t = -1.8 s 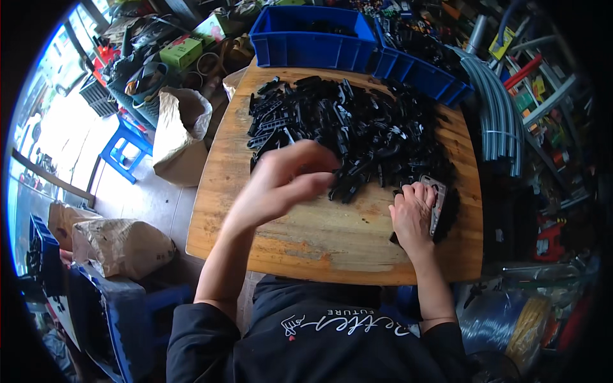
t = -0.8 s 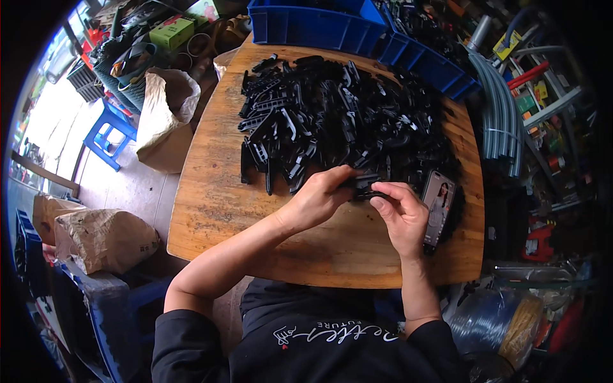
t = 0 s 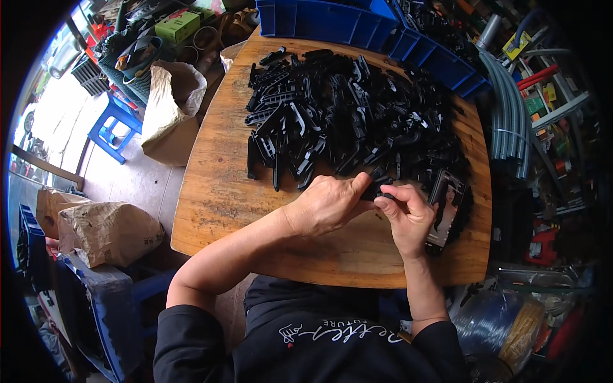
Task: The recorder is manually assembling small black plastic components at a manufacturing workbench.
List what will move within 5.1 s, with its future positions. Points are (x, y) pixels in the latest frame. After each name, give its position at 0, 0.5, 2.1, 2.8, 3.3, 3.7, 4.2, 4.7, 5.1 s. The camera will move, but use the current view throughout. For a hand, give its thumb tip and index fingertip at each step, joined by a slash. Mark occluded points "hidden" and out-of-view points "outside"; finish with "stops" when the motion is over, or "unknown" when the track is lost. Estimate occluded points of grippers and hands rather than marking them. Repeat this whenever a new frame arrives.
black plastic parts bunch: (373, 188) (374, 193) (353, 173) (363, 192) (367, 199) (334, 139) (356, 178) (340, 154) (358, 176)
small black plastic clip: hidden hidden hidden hidden hidden hidden (347, 230) (358, 186) (387, 182)
left hand: (369, 207)/(359, 187) (370, 214)/(362, 195) (359, 187)/(356, 177) (372, 207)/(359, 192) (370, 217)/(359, 202) (355, 150)/(361, 149) (362, 193)/(367, 168) (349, 175)/(350, 163) (360, 194)/(362, 175)
right hand: (376, 201)/(383, 189) (378, 204)/(382, 193) (384, 191)/(386, 178) (378, 191)/(391, 160) (391, 198)/(386, 191) (365, 175)/(361, 161) (379, 174)/(387, 167) (368, 195)/(367, 184) (384, 190)/(391, 173)

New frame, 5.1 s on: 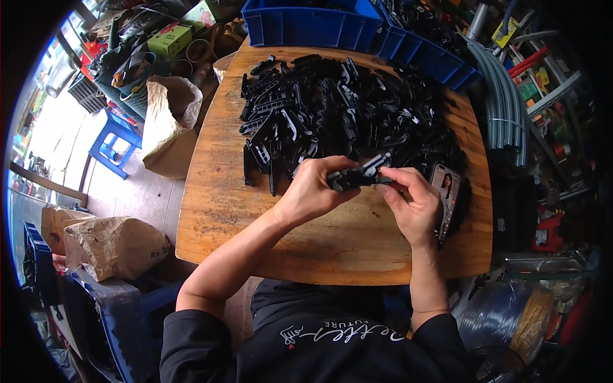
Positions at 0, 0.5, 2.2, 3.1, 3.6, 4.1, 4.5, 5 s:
black plastic parts bunch: (352, 175) (356, 182) (361, 197) (338, 158) hidden hidden hidden hidden
black plastic parts bunch: hidden hidden hidden hidden hidden (351, 157) (348, 175) (351, 184)
small black plastic clip: hidden hidden hidden (382, 184) (372, 191) (376, 176) (378, 183) (376, 184)
left hand: (355, 192)/(356, 174) (358, 198)/(355, 178) (354, 202)/(352, 190) (348, 180)/(348, 157) outside (344, 172)/(352, 151) (332, 183)/(354, 170) (336, 192)/(347, 184)
right hand: (379, 187)/(384, 170) (372, 189)/(378, 172) (373, 202)/(376, 180) (389, 183)/(403, 159) (375, 201)/(377, 191) (383, 188)/(378, 178) (374, 187)/(378, 176) (372, 188)/(376, 177)

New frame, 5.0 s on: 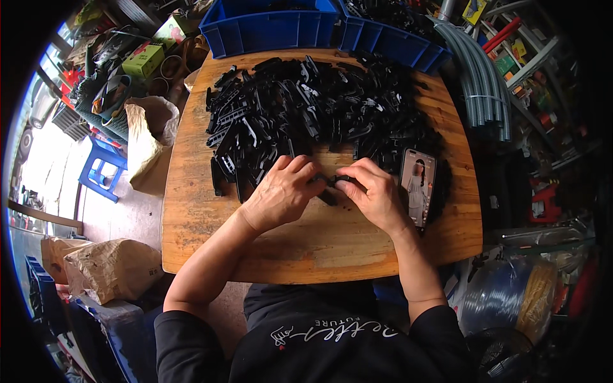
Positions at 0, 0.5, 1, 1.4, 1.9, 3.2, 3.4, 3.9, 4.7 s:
black plastic parts bunch: (319, 182) (321, 163) (322, 177) (325, 180) (330, 182) (293, 152) (296, 155) (322, 179) (323, 186)
small black plastic clip: (343, 179) (348, 170) (333, 187) (338, 185) hidden hidden hidden hidden hidden
left hand: (305, 192)/(315, 183) (312, 180)/(313, 164) (318, 192)/(318, 180) (333, 199)/(326, 178) (334, 199)/(319, 184) (306, 166)/(306, 158) (310, 174)/(311, 166) (325, 193)/(321, 174) (331, 198)/(323, 181)
right hand: (340, 184)/(342, 172) (349, 177)/(351, 164) (338, 193)/(339, 175) (333, 194)/(333, 173) (333, 188)/(337, 169) (361, 153)/(362, 145) (366, 152)/(366, 145) (338, 184)/(341, 173) (331, 192)/(337, 165)

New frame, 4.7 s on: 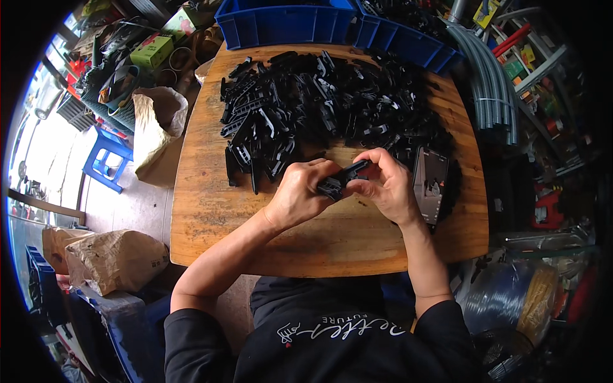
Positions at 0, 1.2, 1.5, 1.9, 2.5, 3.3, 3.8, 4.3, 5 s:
black plastic parts bunch: (341, 180) (296, 145) (302, 148) (328, 162) (338, 180) (344, 184) (343, 176) outside hidden
small black plastic clip: hidden (364, 173) (350, 170) (354, 172) (353, 177) hidden hidden hidden hidden
left hand: (348, 192)/(341, 175) (318, 160)/(318, 154) (310, 163)/(319, 151) (333, 181)/(334, 169) (345, 194)/(342, 174) (347, 201)/(344, 183) (347, 193)/(344, 173) outside (320, 123)/(328, 112)
right hand: (350, 186)/(355, 160) (372, 170)/(369, 158) (359, 177)/(358, 169) (358, 181)/(359, 169) (354, 184)/(358, 165) (350, 190)/(362, 168) (362, 175)/(366, 166) (368, 175)/(365, 157) (347, 172)/(353, 160)

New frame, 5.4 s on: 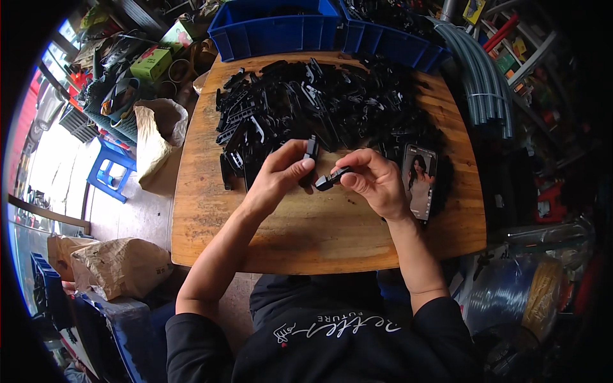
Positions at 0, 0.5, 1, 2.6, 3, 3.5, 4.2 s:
black plastic parts bunch: (310, 156) (326, 165) (332, 170) (312, 172) (296, 156) (323, 173) (329, 185)
small black plastic clip: hidden hidden hidden hidden (353, 168) (339, 171) hidden
left hand: (314, 157)/(316, 145) (320, 193)/(330, 169) (335, 186)/(323, 173) (293, 170)/(302, 160) (311, 171)/(314, 161) (325, 187)/(320, 176) (335, 197)/(326, 187)
right hand: (346, 178)/(341, 166) (342, 179)/(340, 166) (338, 176)/(341, 152) (369, 170)/(374, 161) (356, 173)/(353, 167) (337, 178)/(336, 165) (337, 187)/(342, 168)

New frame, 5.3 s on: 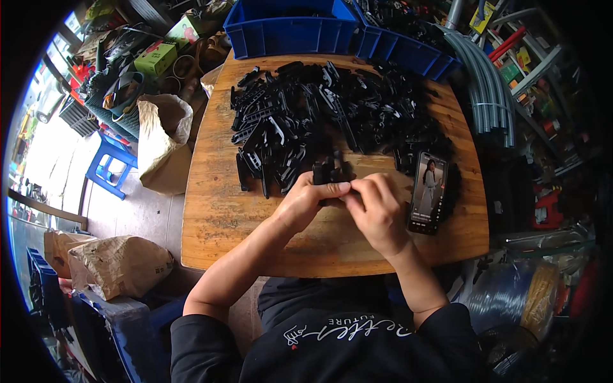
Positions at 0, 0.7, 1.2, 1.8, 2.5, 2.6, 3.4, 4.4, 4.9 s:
black plastic parts bunch: (330, 171) (317, 162) (328, 171) (340, 181) (342, 185) (341, 184) hidden hidden hidden
small black plastic clip: hidden (349, 169) (351, 181) (361, 185) hidden hidden hidden hidden hidden
left hand: (340, 183)/(344, 174) (328, 177)/(330, 165) (334, 187)/(337, 177) (349, 201)/(345, 185) (349, 204)/(347, 191) (348, 199)/(345, 185) (339, 137)/(350, 129) (354, 195)/(342, 179) (354, 203)/(341, 196)
right hand: (350, 191)/(357, 180) (362, 170)/(367, 165) (357, 186)/(361, 178) (357, 191)/(362, 179) (359, 189)/(365, 184) (363, 188)/(364, 181) (360, 166)/(370, 160) (355, 187)/(356, 174) (355, 192)/(356, 179)

